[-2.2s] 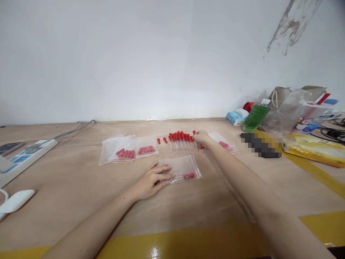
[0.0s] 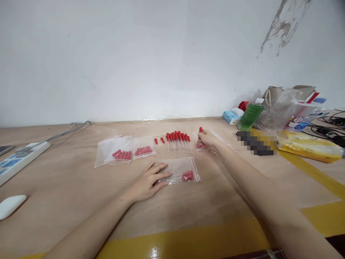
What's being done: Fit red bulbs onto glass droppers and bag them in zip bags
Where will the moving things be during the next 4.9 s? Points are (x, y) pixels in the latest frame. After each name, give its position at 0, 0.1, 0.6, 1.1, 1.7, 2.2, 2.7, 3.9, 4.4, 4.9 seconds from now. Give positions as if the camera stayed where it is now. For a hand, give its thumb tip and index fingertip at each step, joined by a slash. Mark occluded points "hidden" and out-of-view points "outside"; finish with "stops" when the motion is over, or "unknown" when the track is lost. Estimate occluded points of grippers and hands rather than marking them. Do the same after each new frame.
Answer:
glass dropper with red bulb: (204, 140) (205, 140) (201, 157) (189, 167) (179, 170) stops
glass dropper with red bulb: (190, 143) (190, 143) (190, 143) (190, 143) (190, 143) (190, 143) (191, 140) (182, 168) (177, 168) (177, 168)
left hand: (167, 183)/(172, 174) (166, 183)/(172, 174) (166, 182)/(169, 162) (167, 182)/(170, 162) (167, 182)/(170, 164) (167, 184)/(171, 170) unknown

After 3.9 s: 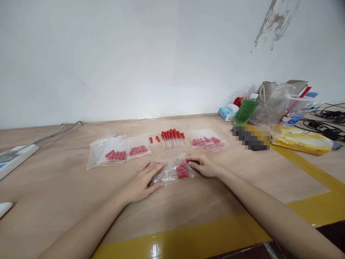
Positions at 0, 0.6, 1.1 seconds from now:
left hand: (162, 183)/(166, 163) (163, 183)/(169, 172) (163, 183)/(168, 171)
right hand: (187, 164)/(182, 164) (191, 158)/(189, 158) (182, 140)/(184, 135)

